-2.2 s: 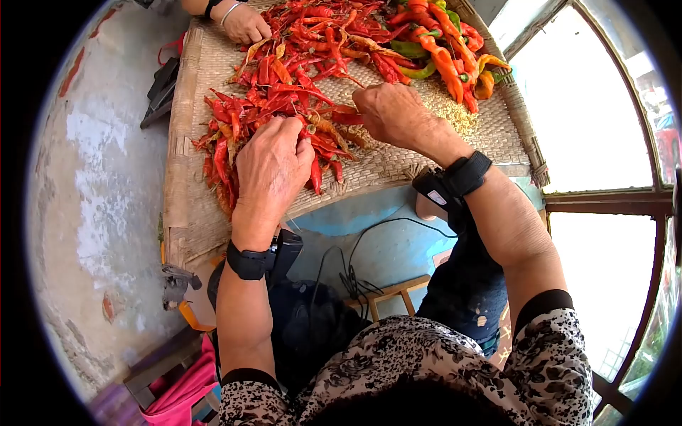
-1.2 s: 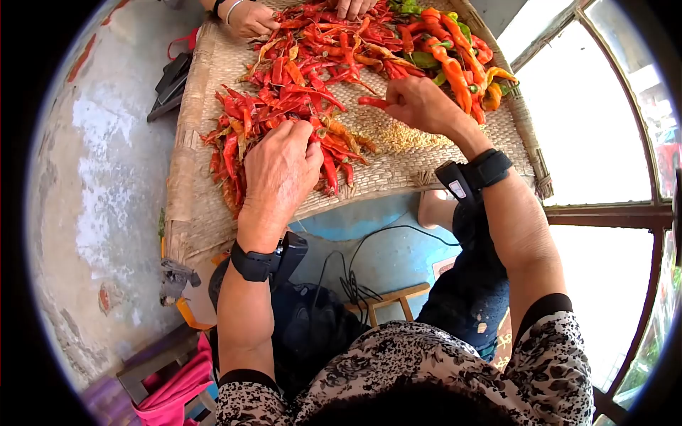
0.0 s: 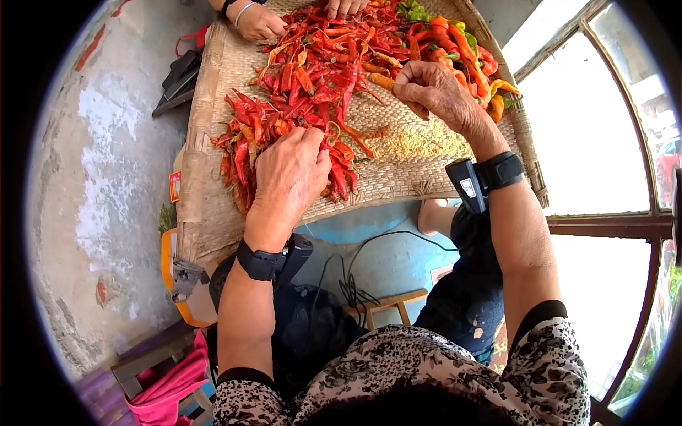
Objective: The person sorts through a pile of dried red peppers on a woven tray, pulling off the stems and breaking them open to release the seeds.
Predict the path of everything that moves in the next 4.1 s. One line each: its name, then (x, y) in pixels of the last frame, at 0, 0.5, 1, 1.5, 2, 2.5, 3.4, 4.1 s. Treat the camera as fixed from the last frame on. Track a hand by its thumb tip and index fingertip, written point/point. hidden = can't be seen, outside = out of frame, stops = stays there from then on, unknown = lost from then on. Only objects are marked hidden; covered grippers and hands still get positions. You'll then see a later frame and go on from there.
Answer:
orange dried pepper: (384, 82) (378, 69) (378, 69) hidden hidden hidden hidden hidden
wrinkled orange dried pepper: hidden (373, 147) (383, 127) hidden hidden hidden hidden hidden
left hand: (320, 148)/(312, 142) (317, 147)/(320, 127) (326, 162)/(329, 147) (320, 162)/(321, 149) (318, 165)/(320, 152) (321, 166)/(324, 153) (319, 165)/(319, 156) (320, 162)/(319, 158)
right hand: (397, 87)/(404, 95) (387, 149)/(395, 149) (401, 122)/(402, 126) (360, 134)/(368, 125) (374, 77)/(382, 66) (357, 99)/(353, 93) (348, 113)/(347, 103) (373, 135)/(369, 124)

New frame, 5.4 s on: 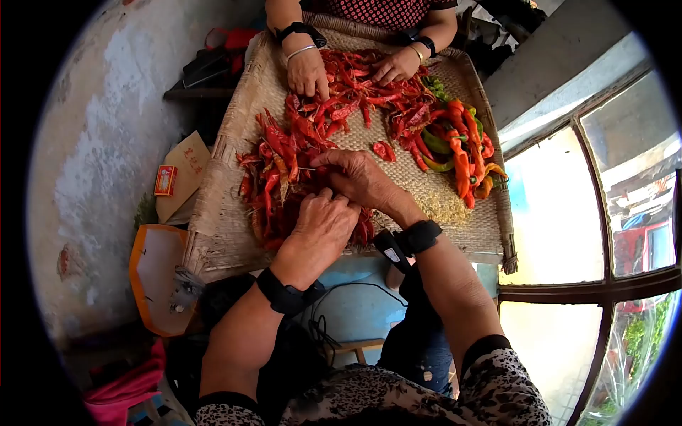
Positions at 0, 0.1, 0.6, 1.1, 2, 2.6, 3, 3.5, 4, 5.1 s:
dark red dried pepper: (322, 170) (342, 180) (416, 145) hidden hidden hidden hidden hidden hidden hidden
yellow dried pepper: hidden hidden hidden hidden (371, 152) (371, 152) (385, 160) (385, 160) (413, 137) (413, 137)
right hand: (335, 176)/(316, 163) (349, 183)/(331, 172) (414, 128)/(428, 111) (388, 160)/(387, 149) (402, 189)/(402, 191) (368, 171)/(366, 153) (382, 175)/(385, 168) (393, 171)/(395, 165) (362, 162)/(365, 144) (380, 204)/(379, 181)

